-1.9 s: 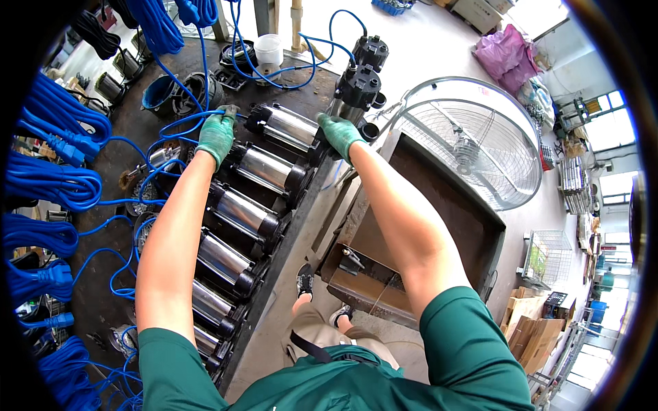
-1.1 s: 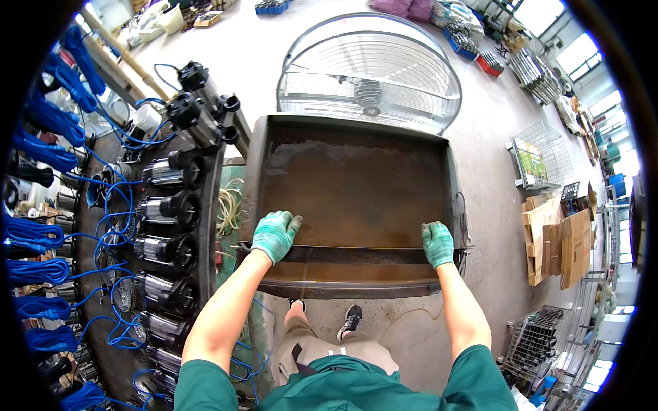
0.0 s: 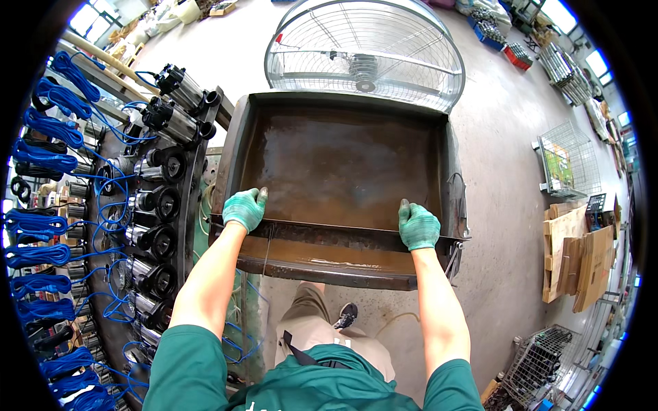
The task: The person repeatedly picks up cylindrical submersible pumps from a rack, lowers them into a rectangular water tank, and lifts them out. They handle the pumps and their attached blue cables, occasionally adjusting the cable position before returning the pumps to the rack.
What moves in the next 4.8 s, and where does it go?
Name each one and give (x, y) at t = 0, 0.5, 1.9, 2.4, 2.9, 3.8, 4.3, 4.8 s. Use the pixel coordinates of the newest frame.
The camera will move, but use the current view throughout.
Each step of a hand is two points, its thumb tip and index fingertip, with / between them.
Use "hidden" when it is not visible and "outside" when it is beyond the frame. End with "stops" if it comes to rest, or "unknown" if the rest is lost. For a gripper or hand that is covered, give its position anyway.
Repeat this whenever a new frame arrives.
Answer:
steel and black submersible pump with blue cable: (173, 121) (173, 121) (173, 121) (173, 121) (173, 121) (253, 140) (322, 184) (325, 187)
rectangular metal water tank: (344, 185) (341, 156) (343, 128) (339, 130) (349, 134) (348, 128) stops
left hand: (266, 190)/(257, 199) (273, 155)/(263, 168) (285, 131)/(279, 144) (289, 128)/(280, 140) (136, 124)/(139, 128) (130, 84)/(155, 101) (247, 161)/(261, 171) (262, 180)/(261, 189)
right hand: (404, 202)/(410, 215) (408, 165)/(413, 180) (416, 141)/(421, 153) (415, 141)/(421, 155) (432, 154)/(430, 168) (274, 145)/(286, 132) (361, 166)/(362, 156) (342, 166)/(353, 153)

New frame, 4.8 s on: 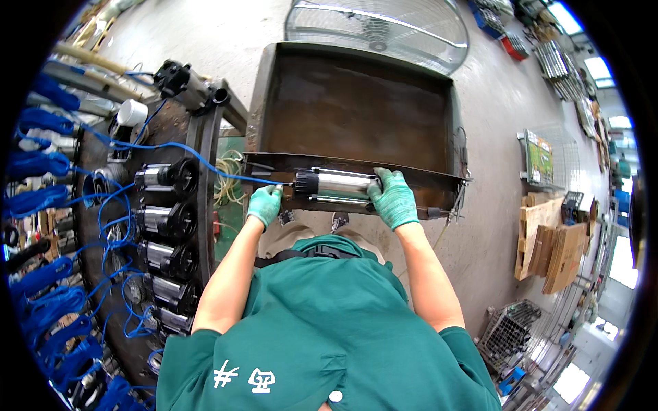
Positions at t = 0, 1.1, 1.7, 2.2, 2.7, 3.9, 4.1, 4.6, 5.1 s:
steel and black submersible pump with blue cable: (337, 187) (310, 179) (310, 178) (313, 177) (315, 178) (324, 182) stops
left hand: (279, 185)/(277, 192) (301, 195)/(279, 181) (300, 194)/(277, 180) (301, 194)/(279, 180) (303, 195)/(280, 180) (309, 197)/(285, 183) stops
right hand: (369, 185)/(377, 170) (459, 211)/(456, 209) (389, 194)/(385, 191) (388, 184)/(387, 189) (395, 190)/(387, 198) (393, 189)/(387, 194) (393, 186)/(386, 200) (390, 188)/(385, 186) (387, 203)/(388, 190)

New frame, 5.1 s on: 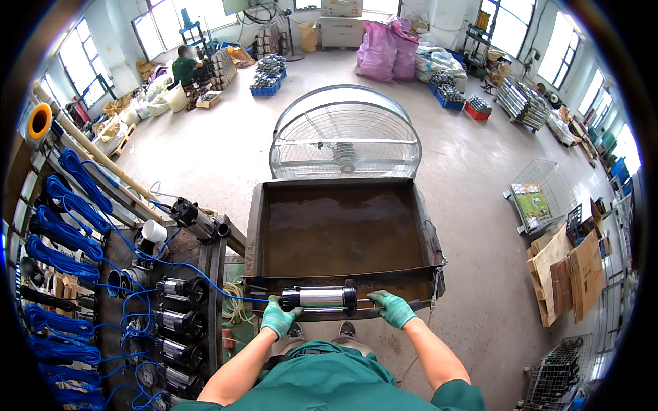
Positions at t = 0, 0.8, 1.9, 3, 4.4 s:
metal air nozzle with hose: (436, 288) (436, 288) (397, 317) (389, 317) (436, 285)
left hand: (300, 310)/(283, 301) (292, 309)/(276, 299) (292, 309)/(276, 299) (292, 309)/(274, 297) (239, 281)/(240, 281)
right hand: (370, 307)/(371, 296) (371, 287)/(372, 296) (389, 293)/(383, 297) (383, 293)/(379, 295) (342, 277)/(346, 275)

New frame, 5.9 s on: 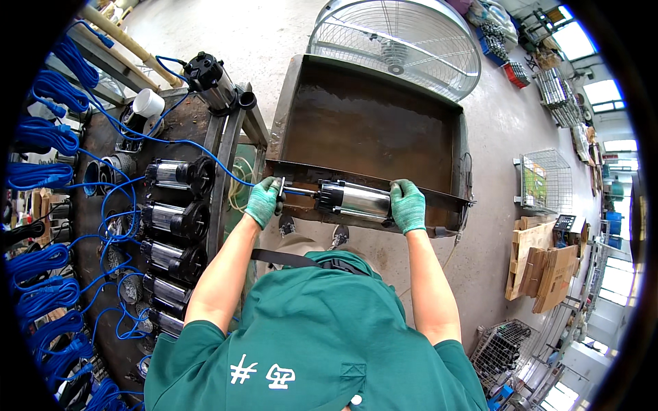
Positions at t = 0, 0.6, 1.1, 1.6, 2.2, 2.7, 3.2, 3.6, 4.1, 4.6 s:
left hand: (280, 179)/(282, 187) (288, 195)/(290, 188) (288, 197)/(292, 179) (287, 198)/(290, 181) (287, 188)/(282, 194) (285, 177)/(279, 187) (283, 194)/(280, 193) (276, 196)/(272, 186) (279, 190)/(279, 188) (275, 188)/(280, 182)
right hand: (395, 184)/(395, 185) (394, 185)/(395, 185) (395, 185)/(395, 185) (393, 186)/(392, 186) (387, 186)/(388, 186) stops

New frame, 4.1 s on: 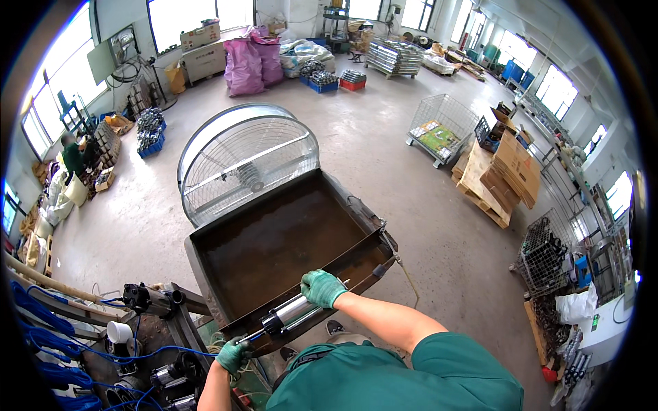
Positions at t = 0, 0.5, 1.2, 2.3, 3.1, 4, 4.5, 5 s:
metal air nozzle with hose: (391, 247) (391, 247) (391, 247) (391, 247) (340, 271) (243, 361) (240, 359) (239, 357)
left hand: (247, 342)/(247, 341) (246, 342)/(245, 336) (246, 337)/(244, 339) (239, 347)/(230, 331) (263, 330)/(246, 313) (226, 341)/(234, 346) (234, 336)/(240, 343) (236, 337)/(242, 344)
right hand: (304, 286)/(307, 285) (303, 286)/(305, 285) (302, 287)/(306, 286) (297, 287)/(300, 281) (343, 294)/(341, 291) (303, 289)/(305, 286) stops

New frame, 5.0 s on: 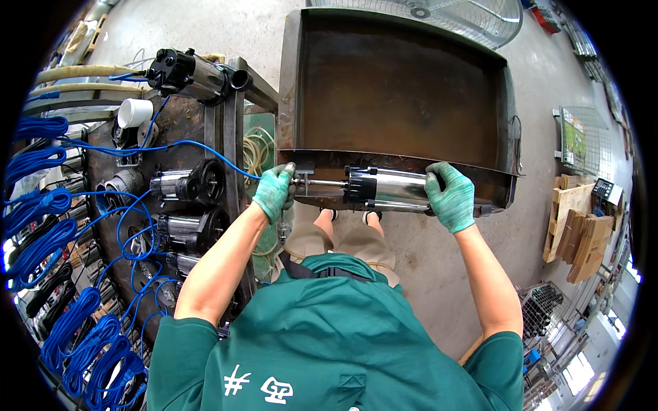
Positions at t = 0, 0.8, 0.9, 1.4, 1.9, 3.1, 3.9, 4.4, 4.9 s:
steel and black submersible pump with blue cable: (395, 188) (409, 189) (409, 189) (409, 189) (409, 189) (426, 117) (400, 115) stops
metal air nozzle with hose: (285, 200) (470, 195) (504, 196) (507, 190) (518, 208) hidden hidden hidden hidden
left hand: (292, 164)/(293, 176) (442, 155)/(438, 142) (421, 171)/(423, 163) (300, 204)/(304, 197) (265, 193)/(263, 181) (346, 129)/(334, 135) (339, 128)/(327, 139) (335, 127)/(321, 136) (331, 125)/(319, 135)
right hand: (431, 174)/(431, 170) (436, 216)/(443, 200) (482, 217)/(486, 211) (487, 202)/(489, 205) (457, 195)/(464, 176) (457, 114)/(456, 105) (450, 123)/(452, 115) (484, 139)/(486, 143) (481, 140)/(483, 146)

